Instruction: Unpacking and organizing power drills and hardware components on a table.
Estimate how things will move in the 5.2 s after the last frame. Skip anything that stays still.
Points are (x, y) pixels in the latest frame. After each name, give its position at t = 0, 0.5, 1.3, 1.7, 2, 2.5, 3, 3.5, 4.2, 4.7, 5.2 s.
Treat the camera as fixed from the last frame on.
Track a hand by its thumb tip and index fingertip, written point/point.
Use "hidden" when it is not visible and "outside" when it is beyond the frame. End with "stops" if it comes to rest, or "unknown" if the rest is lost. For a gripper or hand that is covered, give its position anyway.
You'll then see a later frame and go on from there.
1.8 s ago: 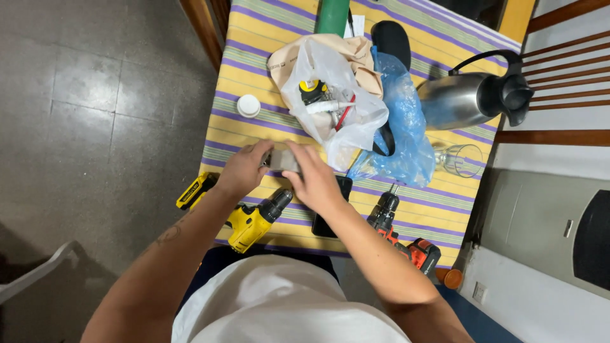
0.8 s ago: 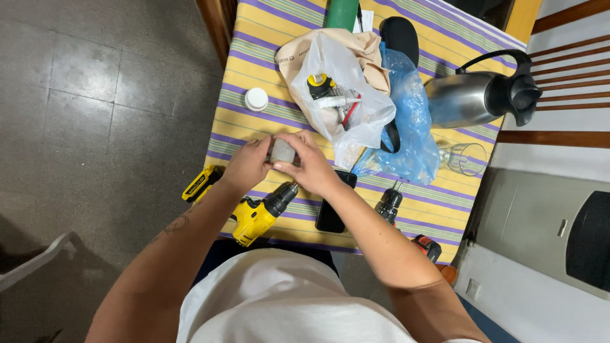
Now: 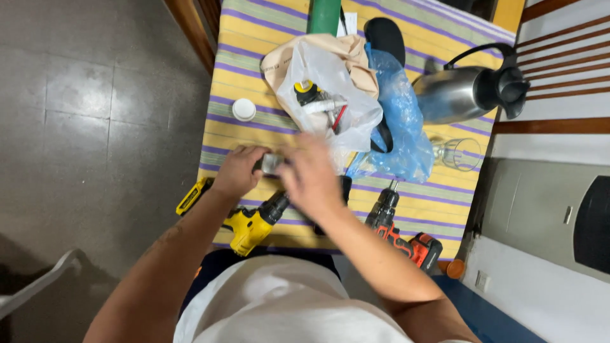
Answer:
white plastic bag of tools: (328, 103) (332, 102) (329, 113) (328, 112) (328, 109) (326, 109) (327, 114) (347, 109) (335, 117) (323, 100) (358, 91)
left hand: (260, 172)/(267, 151) (304, 128)/(314, 116) (319, 102)/(328, 93) (321, 99)/(321, 92) (329, 90)/(322, 88) (310, 92)/(308, 89) (309, 91)/(314, 86) (329, 83)/(321, 83) (342, 107)/(336, 89) (298, 94)/(285, 84) (297, 111)/(292, 106)
right hand: (281, 164)/(285, 140) (363, 126)/(378, 90) (371, 141)/(381, 109) (371, 141)/(390, 103) (369, 143)/(390, 100) (370, 141)/(392, 98) (379, 141)/(400, 99) (378, 138)/(403, 94) (364, 158)/(392, 108) (348, 115)/(363, 93) (382, 83)/(384, 99)

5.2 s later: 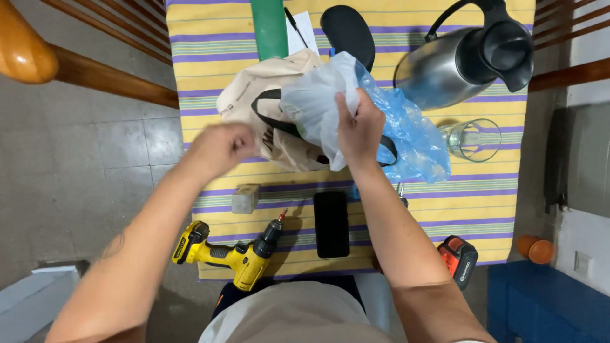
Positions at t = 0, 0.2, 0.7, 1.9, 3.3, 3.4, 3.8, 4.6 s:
white plastic bag of tools: (319, 105) (319, 106) (310, 116) (316, 130) stops
white pill bottle: (215, 151) (214, 152) (212, 152) (244, 177) (201, 230) (188, 228) (116, 295) (133, 277)
white bottle cap: hidden hidden (225, 148) (267, 166) (218, 166) stops
handful of small white discs: hidden hidden hidden hidden hidden hidden (204, 262) (209, 283)
black screws: hidden hidden hidden hidden hidden hidden (199, 250) (196, 269)
left hand: (253, 147)/(249, 143) (224, 160)/(222, 143) (223, 164)/(217, 139) (259, 169)/(241, 172) (169, 225)/(181, 208) (161, 230)/(174, 215) (117, 272)/(132, 272) (150, 268)/(114, 256)
right hand: (336, 93)/(346, 109) (341, 98)/(345, 109) (277, 152)/(286, 129) (251, 174)/(256, 147) (242, 184)/(207, 181) (236, 185)/(203, 180) (218, 219)/(180, 207) (230, 237)/(179, 222)

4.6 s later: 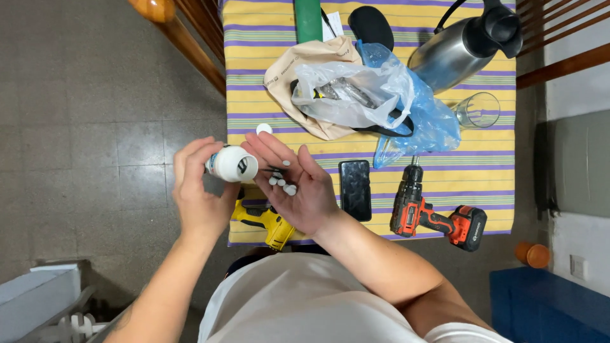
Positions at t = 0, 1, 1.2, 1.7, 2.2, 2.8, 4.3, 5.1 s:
white pill bottle: (231, 164) hidden hidden hidden hidden hidden (265, 177) (286, 189)
handful of small white discs: (283, 184) (295, 188) (294, 191) (291, 186) (289, 190) (291, 194) (306, 190) hidden
black screws: (274, 171) (290, 178) (288, 183) (279, 176) (276, 182) (278, 180) (263, 159) (265, 155)
left hand: (233, 171)/(218, 145) (279, 174)/(283, 170) (281, 179)/(278, 179) (267, 170)/(273, 157) (271, 182)/(267, 176) (271, 182)/(269, 177) (257, 158)/(258, 158) (284, 202)/(284, 179)
right hand: (304, 142)/(264, 130) (333, 149)/(276, 155) (327, 156)/(273, 161) (326, 146)/(268, 152) (321, 150)/(266, 156) (309, 158)/(270, 161) (310, 172)/(296, 174) (294, 177)/(281, 178)

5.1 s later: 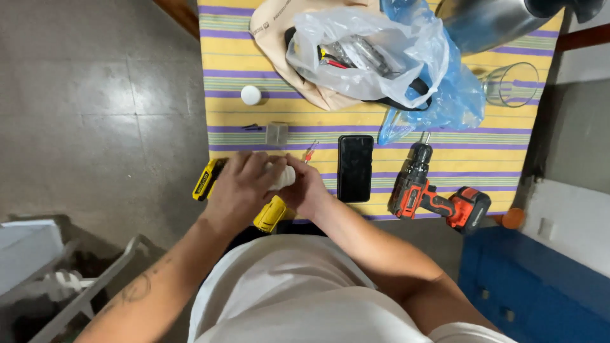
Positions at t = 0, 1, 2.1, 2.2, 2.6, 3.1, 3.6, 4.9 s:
white pill bottle: (279, 176) (267, 181) (281, 165) (281, 165) (281, 165) (281, 165) (281, 165) (259, 178)
handful of small white discs: hidden (282, 174) (305, 176) (302, 176) (296, 179) (297, 179) (301, 173) (311, 165)
black screws: hidden (282, 180) (301, 173) (298, 174) (291, 176) (293, 176) hidden (248, 119)
left hand: (276, 189)/(277, 164) (251, 196)/(266, 170) (286, 169)/(287, 168) (292, 171)/(291, 168) (281, 168)/(282, 170) (283, 170)/(282, 173) (249, 151)/(260, 147) (275, 183)/(275, 157)
right hand: (287, 154)/(273, 155) (281, 155)/(270, 162) (311, 153)/(293, 151) (306, 152)/(288, 153) (303, 155)/(278, 152) (302, 156)/(280, 154) (310, 152)/(284, 147) (320, 147)/(302, 140)

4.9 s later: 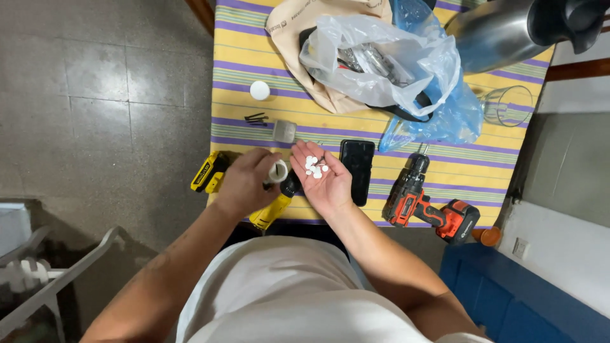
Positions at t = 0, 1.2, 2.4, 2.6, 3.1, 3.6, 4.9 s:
white pill bottle: (274, 172) (352, 171) (368, 183) (368, 180) (372, 179) (365, 172) (298, 99)
handful of small white discs: (315, 167) (325, 160) (370, 175) (370, 174) hidden hidden hidden
left hand: (277, 183)/(280, 156) (304, 180)/(316, 154) (329, 182)/(332, 165) (330, 179)/(336, 161) (340, 177)/(344, 159) (334, 177)/(349, 153) (298, 109)/(288, 84)
right hand: (326, 150)/(309, 142) (322, 166)/(322, 143) (394, 171)/(368, 144) (394, 171)/(362, 139) (406, 188)/(351, 143) (430, 186)/(387, 129) (344, 171)/(341, 167)

